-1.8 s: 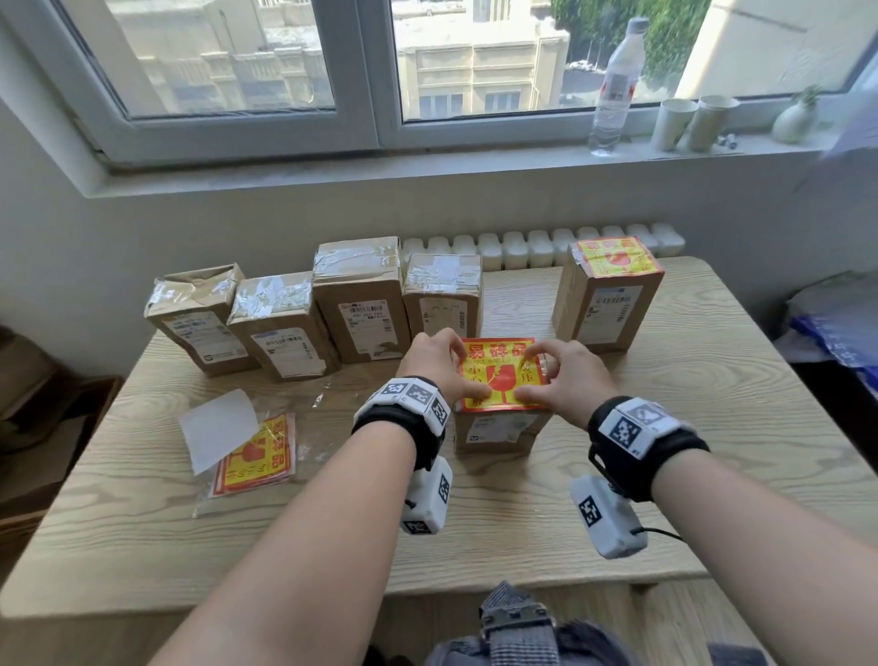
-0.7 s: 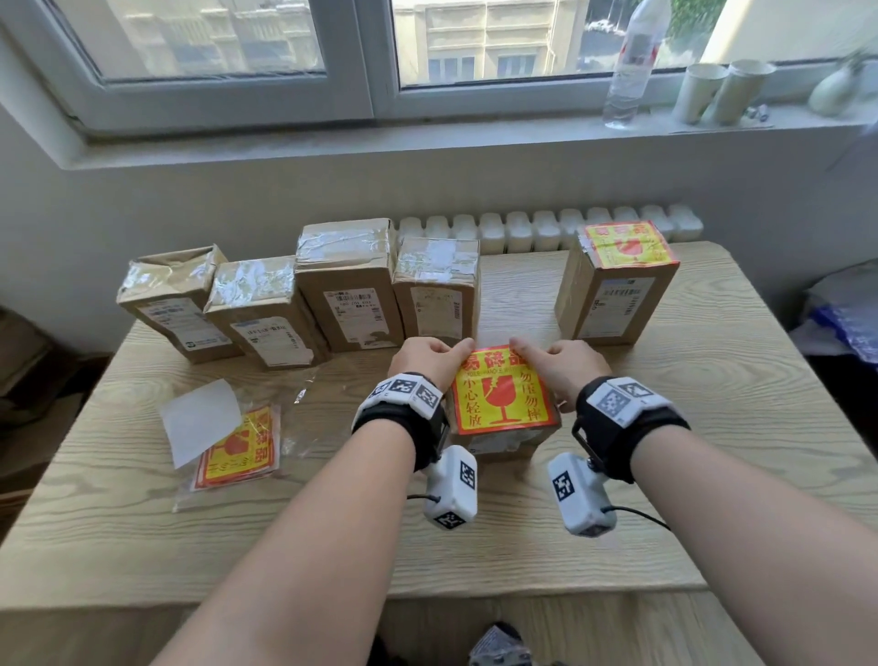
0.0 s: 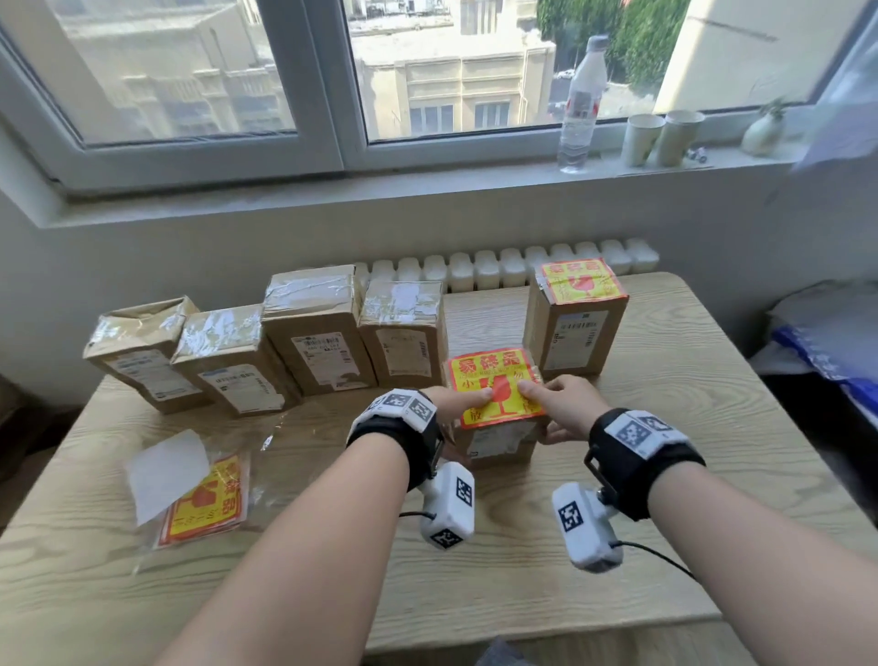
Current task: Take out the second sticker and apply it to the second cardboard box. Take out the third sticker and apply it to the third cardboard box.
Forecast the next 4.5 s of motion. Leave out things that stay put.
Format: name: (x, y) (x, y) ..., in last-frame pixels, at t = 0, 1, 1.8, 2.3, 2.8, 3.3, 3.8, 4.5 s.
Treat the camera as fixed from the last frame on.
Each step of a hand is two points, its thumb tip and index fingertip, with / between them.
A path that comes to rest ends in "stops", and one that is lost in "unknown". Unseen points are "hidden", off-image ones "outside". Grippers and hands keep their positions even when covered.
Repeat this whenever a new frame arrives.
small cardboard box with fragile sticker: (495, 408) (509, 332) (517, 328) stops
small taped cardboard box: (403, 332) (403, 332) (415, 324) (420, 338) (427, 407) (434, 449) stops
left hand: (496, 393)/(473, 419) (487, 306)/(475, 334) (390, 307)/(381, 290) (385, 334)/(368, 316) (383, 378)/(384, 372) (390, 437)/(381, 416) (207, 449)/(218, 447) (178, 510)/(173, 476)
right hand: (511, 381)/(533, 396) (526, 312)/(538, 338) (421, 322)/(431, 311) (435, 344)/(457, 340) (457, 372)/(465, 390) (465, 428)/(473, 417) (310, 416)/(285, 423) (264, 494)/(272, 484)

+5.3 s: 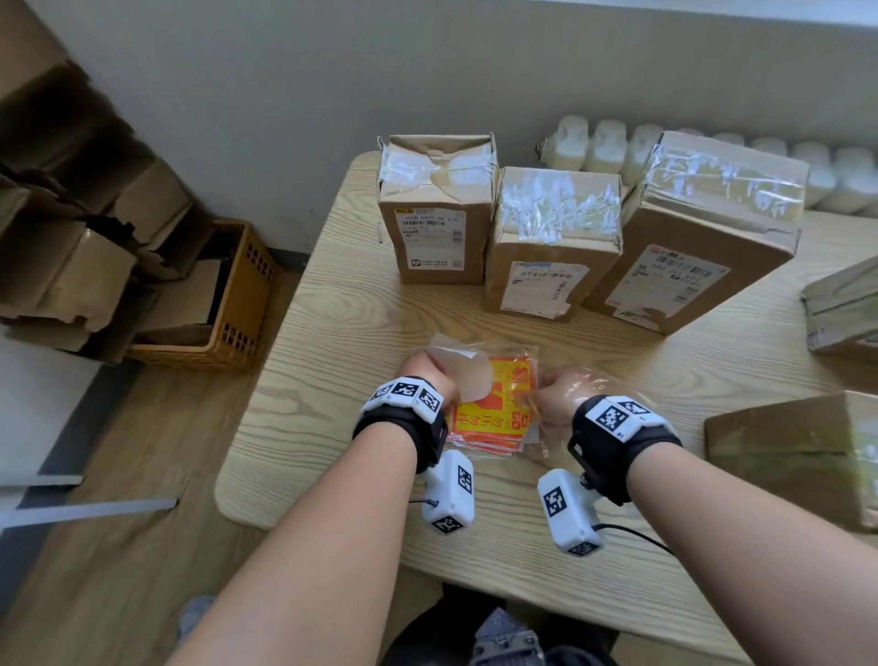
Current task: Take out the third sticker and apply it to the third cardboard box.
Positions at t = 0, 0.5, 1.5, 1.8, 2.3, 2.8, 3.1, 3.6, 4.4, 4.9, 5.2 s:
yellow and red fragile sticker: (505, 395) (544, 386) (746, 366) (756, 376) (756, 385) (729, 400) (714, 389) (785, 367) (665, 352) (646, 364) (681, 363)
clear plastic bag of stickers: (491, 405) (507, 414) (552, 434) stops
white backing paper: hidden hidden hidden hidden hidden hidden hidden (790, 357) (496, 343) (483, 380) (483, 380)
left hand: (459, 400)/(445, 379) (458, 381)/(455, 380) (693, 273)/(696, 285) (720, 292)/(711, 300) (733, 299)/(738, 314) (733, 317)/(731, 315) (707, 315)/(738, 300) (753, 316)/(755, 302) (458, 314)/(456, 302) (510, 297)/(518, 279) (657, 324)/(645, 315)
right hand: (511, 393)/(524, 404) (576, 384)/(574, 392) (770, 307)/(768, 310) (778, 316)/(782, 322) (768, 308)/(764, 298) (755, 320)/(755, 320) (754, 324)/(761, 332) (770, 302)/(792, 306) (718, 323)/(712, 248) (686, 330)/(680, 256) (723, 320)/(724, 247)

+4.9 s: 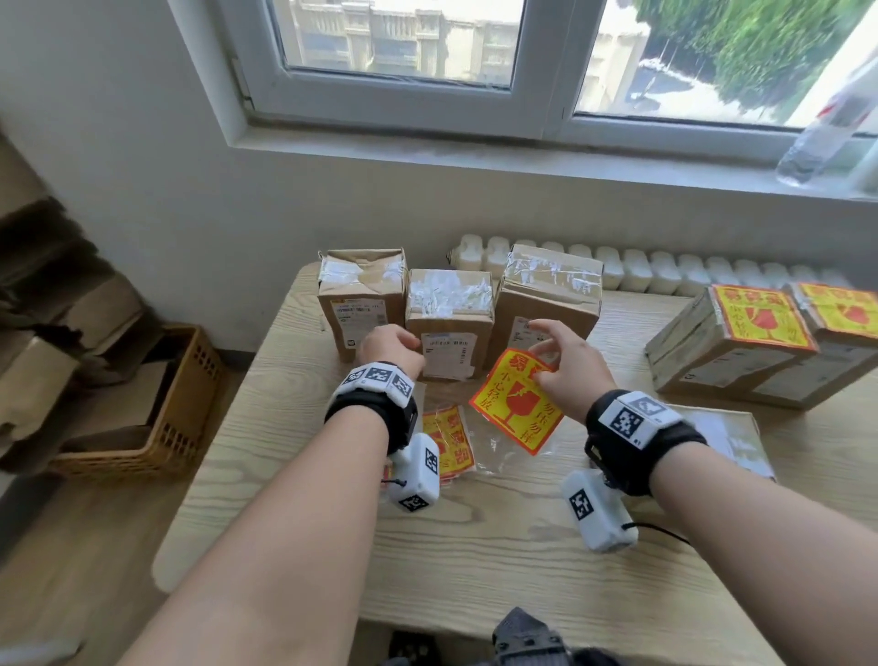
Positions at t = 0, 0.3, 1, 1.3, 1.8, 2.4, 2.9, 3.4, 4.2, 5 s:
small taped cardboard box: (716, 442) (716, 442) (716, 442) (716, 442) (716, 442) (716, 442) (711, 492) (707, 486) (690, 397) (666, 335)
yellow and red fragile sticker: (520, 400) (537, 393) (683, 365) (732, 421) (718, 444) (716, 448) (714, 445) (706, 443) (695, 363) (672, 312)
left hand: (419, 359)/(424, 346) (515, 366)/(508, 362) (640, 360)/(620, 350) (683, 416)/(685, 411) (676, 451)/(676, 426) (686, 453)/(668, 423) (711, 480)/(657, 397) (699, 461)/(686, 400) (668, 388)/(628, 379) (644, 329)/(616, 347)
right hand: (541, 372)/(528, 322) (554, 360)/(546, 312) (729, 374)/(750, 365) (771, 425)/(774, 421) (754, 450)/(741, 427) (751, 456)/(741, 430) (722, 479)/(743, 414) (713, 458)/(706, 401) (713, 396)/(717, 386) (697, 342)/(695, 368)

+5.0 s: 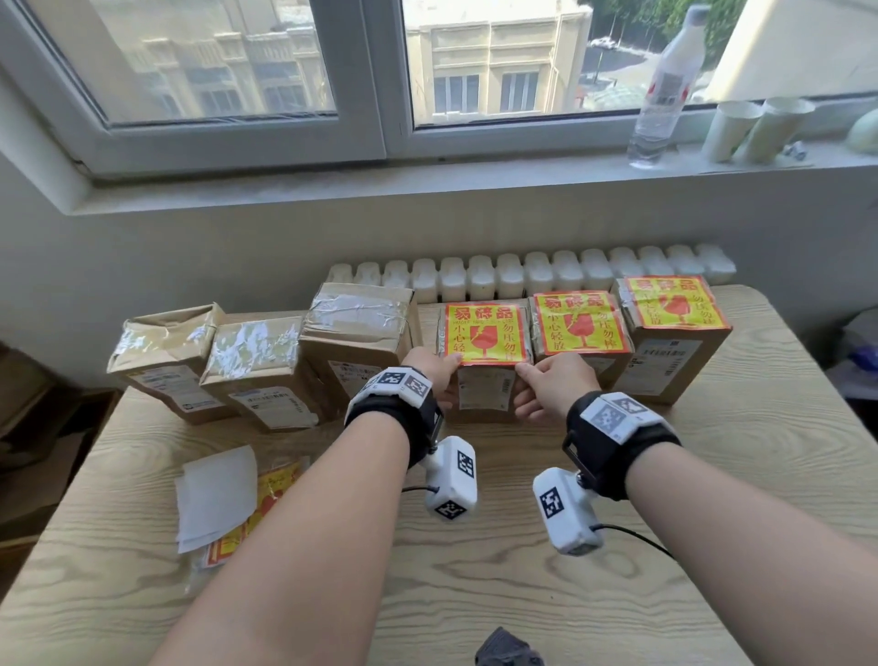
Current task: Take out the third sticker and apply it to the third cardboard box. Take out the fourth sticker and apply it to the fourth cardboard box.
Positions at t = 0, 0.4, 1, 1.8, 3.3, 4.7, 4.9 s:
large taped cardboard box: (359, 343) (359, 343) (359, 343) (370, 350) (477, 469) (564, 465) (564, 465)
clear plastic bag of stickers: (261, 508) (261, 508) (261, 508) (261, 508) (261, 508) (261, 508) (264, 535)
left hand: (463, 354)/(449, 374) (463, 346)/(450, 367) (373, 383)/(392, 381) (313, 319)/(320, 286) (414, 426)/(404, 402) (242, 478)/(257, 474) (251, 491)/(268, 487)
right hand: (515, 360)/(517, 388) (516, 354)/(516, 379) (471, 382)/(468, 396) (379, 339)/(405, 318) (519, 425)/(537, 424) (354, 492)/(357, 512) (318, 511)/(344, 533)

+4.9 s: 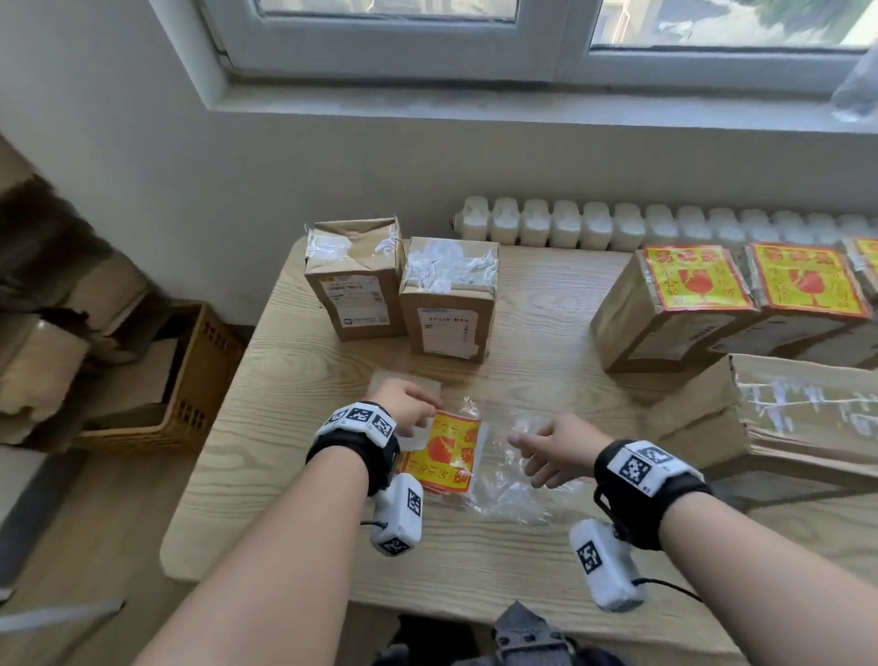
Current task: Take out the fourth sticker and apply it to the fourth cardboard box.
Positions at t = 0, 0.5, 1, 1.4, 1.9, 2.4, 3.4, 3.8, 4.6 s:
yellow and red fragile sticker: hidden hidden hidden hidden hidden (478, 380) (514, 392) (573, 374) (629, 315)
clear plastic bag of stickers: (444, 452) (444, 426) (483, 407) (484, 390) (466, 383) (466, 384) (442, 401) (447, 406) (493, 418)
left hand: (427, 409)/(441, 408) (415, 400)/(423, 398) (478, 386)/(446, 360) (471, 380)/(462, 366) (456, 371)/(451, 352) (460, 367)/(456, 345) (415, 389)/(417, 340) (406, 376)/(405, 372) (455, 370)/(453, 358)
right hand: (505, 436)/(526, 460) (519, 406)/(506, 410) (562, 364)/(561, 358) (622, 334)/(565, 340) (519, 378)/(515, 376) (536, 373)/(521, 383) (534, 385)/(525, 380) (603, 361)/(580, 351) (677, 284)/(655, 285)

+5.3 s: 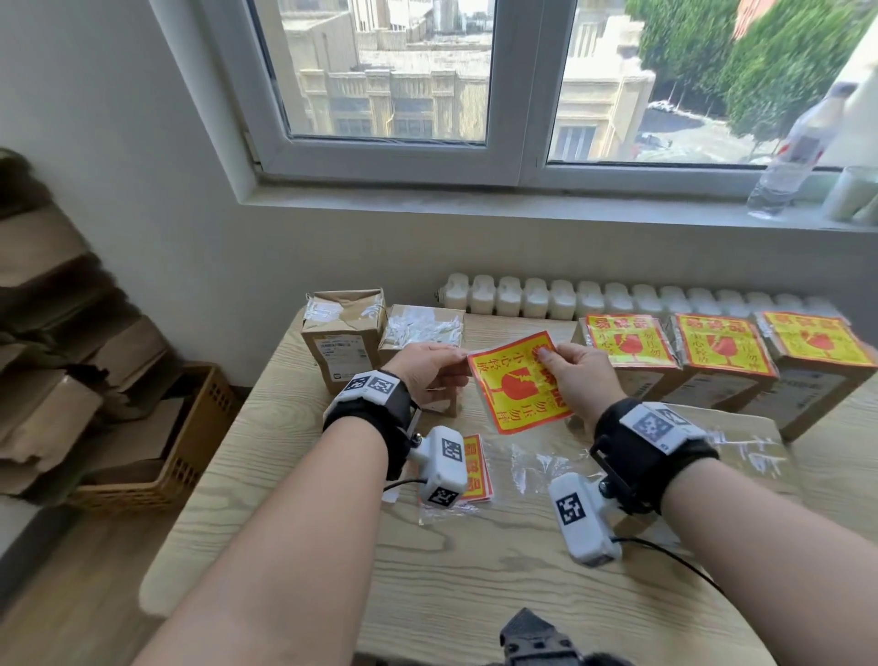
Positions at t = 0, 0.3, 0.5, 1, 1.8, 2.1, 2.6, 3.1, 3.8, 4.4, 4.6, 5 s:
yellow and red fragile sticker: (520, 383) (519, 399) (503, 394) (499, 405) (460, 409) (450, 407) (466, 405) (513, 376) (601, 383) (728, 416) (731, 425) (729, 441)
white backing paper: hidden hidden (485, 398) (476, 403) (346, 437) (347, 435) (357, 455) stops
left hand: (464, 356)/(471, 359) (470, 359)/(474, 362) (475, 361)/(478, 364) (475, 373)/(475, 371) (343, 415)/(341, 418) (355, 415)/(362, 411) (421, 371)/(418, 398) (481, 386)/(480, 390) (557, 388)/(555, 378) (696, 430)/(687, 391) (709, 448)/(696, 403) (718, 460)/(702, 410)
right hand: (538, 350)/(531, 352) (528, 369)/(533, 367) (514, 367)/(533, 347) (492, 380)/(491, 379) (458, 385)/(454, 393) (447, 383)/(443, 390) (459, 383)/(459, 386) (498, 397)/(504, 395) (630, 393)/(623, 362) (765, 422)/(764, 398) (777, 446)/(766, 414) (769, 464)/(768, 418)

